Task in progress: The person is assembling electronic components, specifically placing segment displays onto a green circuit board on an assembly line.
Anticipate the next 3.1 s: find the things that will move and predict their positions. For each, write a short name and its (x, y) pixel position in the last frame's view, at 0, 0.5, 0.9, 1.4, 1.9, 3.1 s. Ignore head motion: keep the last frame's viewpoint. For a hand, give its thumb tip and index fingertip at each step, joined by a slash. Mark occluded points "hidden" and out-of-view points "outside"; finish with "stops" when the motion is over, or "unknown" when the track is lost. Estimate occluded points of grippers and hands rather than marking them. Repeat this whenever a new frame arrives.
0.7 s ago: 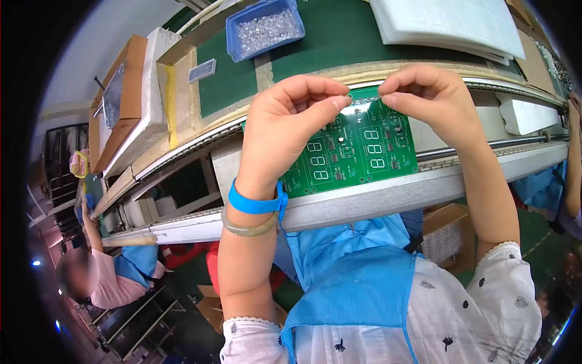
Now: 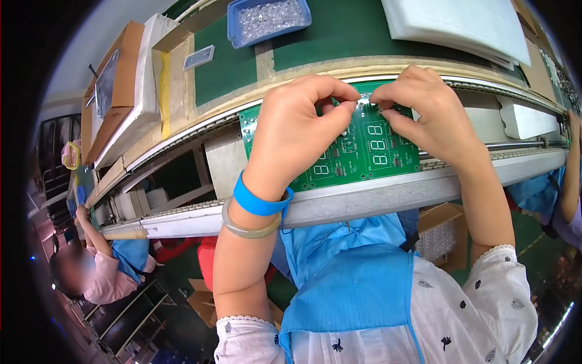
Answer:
small clear LED: (356, 103) (365, 111) (361, 113) hidden hidden (363, 114)
left hand: (350, 106)/(350, 97) (359, 114)/(359, 109) (353, 114)/(356, 107) (354, 114)/(355, 113) (359, 119)/(359, 114) (257, 16)/(258, 13)
right hand: (390, 113)/(378, 99) (389, 111)/(370, 90) (392, 109)/(378, 74) (393, 106)/(379, 69) (393, 83)/(382, 56) (273, 5)/(276, 4)

